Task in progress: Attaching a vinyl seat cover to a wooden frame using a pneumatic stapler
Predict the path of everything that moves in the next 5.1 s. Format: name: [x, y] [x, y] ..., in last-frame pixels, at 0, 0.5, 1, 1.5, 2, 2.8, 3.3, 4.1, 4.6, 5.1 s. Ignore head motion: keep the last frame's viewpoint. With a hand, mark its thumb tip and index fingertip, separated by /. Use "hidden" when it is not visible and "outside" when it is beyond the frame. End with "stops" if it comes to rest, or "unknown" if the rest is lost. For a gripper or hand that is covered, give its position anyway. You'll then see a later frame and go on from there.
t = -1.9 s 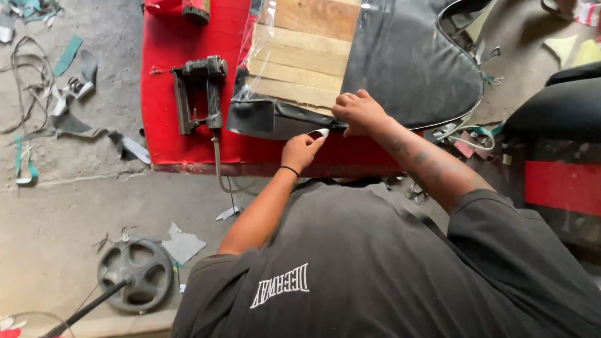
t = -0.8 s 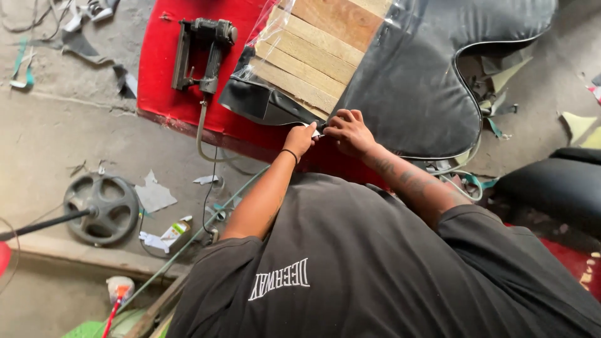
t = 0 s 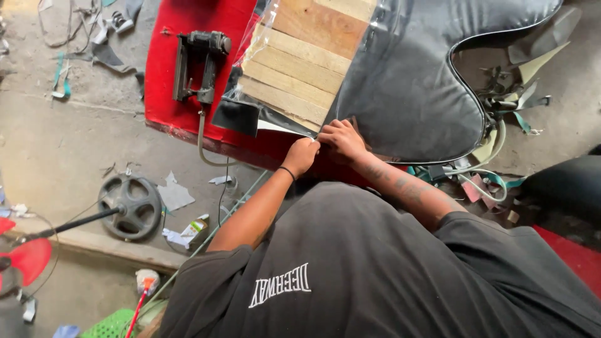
black pneumatic stapler: [201, 63] [201, 63] [201, 63] [201, 63] [202, 55] [257, 136] [280, 133] [306, 133] [307, 131] [197, 123]
wooden seat frame with black vinyl cover: [364, 64] [363, 64] [368, 39] [375, 46] [367, 59] stops
left hand: [317, 142]/[317, 152] [280, 119]/[284, 118] [285, 69]/[278, 74] [295, 108]/[290, 108] [206, 58]/[186, 51] [261, 151]/[255, 159] [284, 150]/[283, 154] [305, 147]/[303, 152] [308, 148]/[305, 153] [215, 136]/[210, 137]
right hand: [320, 147]/[324, 145] [312, 137]/[328, 137] [314, 91]/[322, 92] [310, 118]/[327, 119] [309, 113]/[324, 120] [311, 109]/[324, 117] [314, 107]/[333, 92] [339, 125]/[341, 126] [342, 125]/[343, 125] [336, 123]/[337, 119]

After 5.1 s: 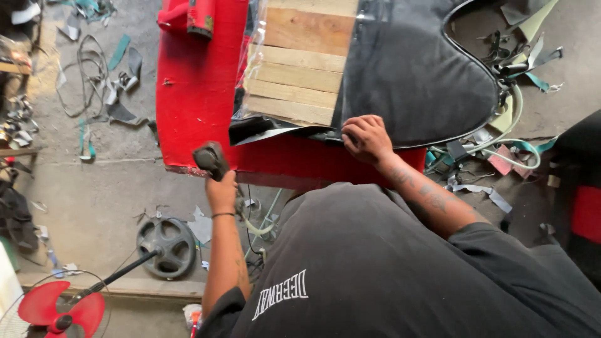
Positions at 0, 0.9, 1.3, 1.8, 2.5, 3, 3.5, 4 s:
black pneumatic stapler: [213, 162] [196, 135] [189, 135] stops
wooden seat frame with black vinyl cover: [357, 64] [357, 64] [357, 64] [357, 66] [346, 37] [351, 42] [365, 44] [363, 44]
left hand: [232, 172]/[227, 173] [219, 108]/[229, 114] [240, 156]/[230, 132] [238, 126]/[239, 127] [198, 69]/[202, 75] [228, 97]/[229, 100] [256, 111]/[252, 117] [230, 134]/[202, 128]
right hand: [343, 135]/[344, 131] [197, 113]/[193, 99] [273, 136]/[271, 132] [276, 133]/[274, 128] [252, 100]/[268, 85] [256, 112]/[270, 107] [272, 123]/[287, 120] [271, 118]/[285, 118]

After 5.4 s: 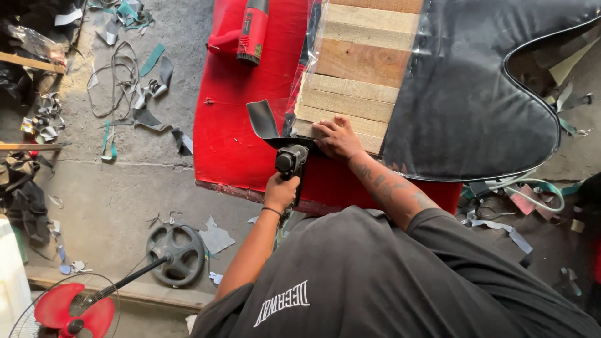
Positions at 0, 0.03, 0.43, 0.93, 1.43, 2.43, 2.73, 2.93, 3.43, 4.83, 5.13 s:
black pneumatic stapler: [291, 165] [291, 164] [298, 168] [305, 171] [320, 168] [228, 172] [225, 161] stops
wooden seat frame with black vinyl cover: [415, 83] [415, 83] [415, 83] [415, 83] [415, 83] [415, 76] [412, 75] [399, 85] [396, 121] [391, 129] [386, 129]
left hand: [294, 183]/[294, 186] [295, 182]/[295, 185] [303, 185]/[303, 188] [309, 188]/[308, 191] [321, 185]/[319, 189] [239, 185]/[226, 178] [240, 168]/[224, 158] [246, 166]/[235, 154] [325, 203]/[328, 187] [332, 188]/[331, 185] [309, 171]/[306, 164]
right hand: [313, 140]/[323, 144] [313, 140]/[322, 143] [319, 134]/[314, 127] [322, 128]/[316, 121] [349, 101]/[348, 93] [529, 153]/[532, 157] [489, 168]/[509, 175] [444, 195]/[470, 207] [415, 214]/[433, 207] [331, 199]/[339, 191] [327, 198]/[342, 191]

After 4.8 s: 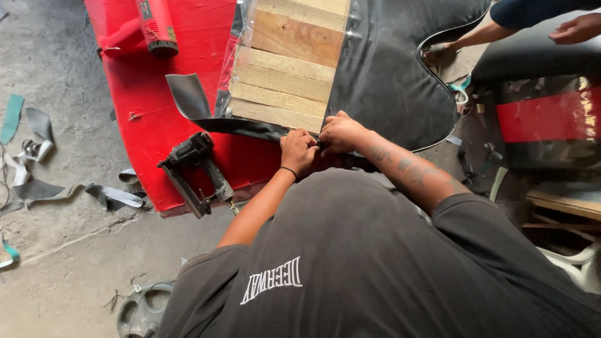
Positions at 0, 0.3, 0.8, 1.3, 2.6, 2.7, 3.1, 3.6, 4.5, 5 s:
black pneumatic stapler: [195, 171] [195, 171] [192, 168] [298, 184] [322, 176] [305, 184] [207, 177] [223, 171] stops
left hand: [317, 148]/[315, 145] [292, 138]/[287, 132] [219, 163]/[178, 164] [302, 200]/[296, 206] [325, 191]/[318, 198] [305, 196]/[304, 204] [227, 174]/[210, 175] [319, 154]/[317, 161] [329, 149]/[318, 157] [311, 146]/[311, 157]
right hand: [324, 155]/[328, 145] [322, 155]/[331, 143] [319, 146]/[330, 141] [320, 146]/[324, 138] [325, 137]/[320, 129] [327, 139]/[322, 131] [336, 140]/[332, 136] [335, 143]/[333, 147] [325, 156]/[318, 143] [321, 152]/[295, 134]

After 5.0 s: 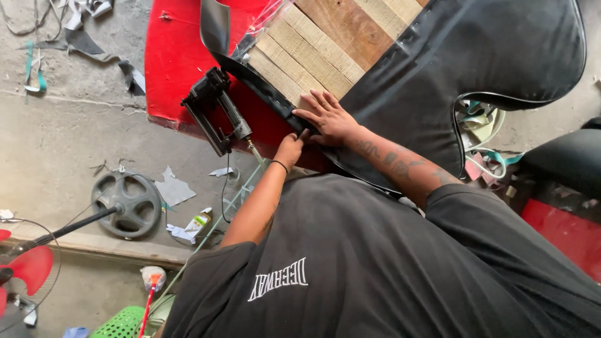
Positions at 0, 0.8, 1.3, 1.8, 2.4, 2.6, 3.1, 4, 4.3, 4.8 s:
black pneumatic stapler: [216, 108] [214, 103] [216, 100] [256, 128] [283, 141] [284, 141] [288, 146] [295, 145] [262, 147] [216, 14]
left hand: [308, 130]/[305, 141] [255, 105]/[249, 105] [239, 103]/[204, 96] [256, 147]/[256, 147] [284, 160]/[278, 154] [285, 159]/[280, 154] [289, 164]/[284, 160] [296, 166]/[290, 161] [268, 165]/[260, 157] [205, 40]/[188, 29]
right hand: [311, 141]/[296, 110] [310, 143]/[333, 101] [306, 142]/[329, 101] [304, 145]/[325, 101] [306, 146]/[324, 103] [306, 151]/[323, 104] [307, 155]/[321, 106] [323, 168]/[351, 125] [324, 173]/[337, 136] [334, 166]/[326, 142]

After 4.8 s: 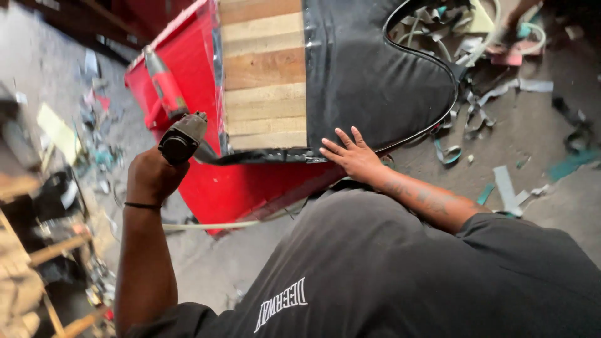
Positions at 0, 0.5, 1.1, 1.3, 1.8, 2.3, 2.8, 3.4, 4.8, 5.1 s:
black pneumatic stapler: [183, 140] [268, 77] [286, 71] [287, 74] [285, 93] [249, 122] [241, 134] [282, 116] [282, 101] [289, 108]
left hand: [184, 159]/[171, 162] [263, 92]/[252, 91] [285, 92]/[272, 83] [286, 93]/[276, 82] [279, 110]/[268, 108] [254, 129]/[250, 129] [243, 147]/[242, 147] [278, 136]/[266, 131] [279, 122]/[270, 120] [284, 126]/[276, 123]
right hand: [345, 161]/[323, 150] [337, 170]/[316, 153] [319, 178]/[309, 151] [316, 178]/[308, 152] [313, 181]/[306, 154] [314, 183]/[305, 153] [314, 191]/[306, 154] stops

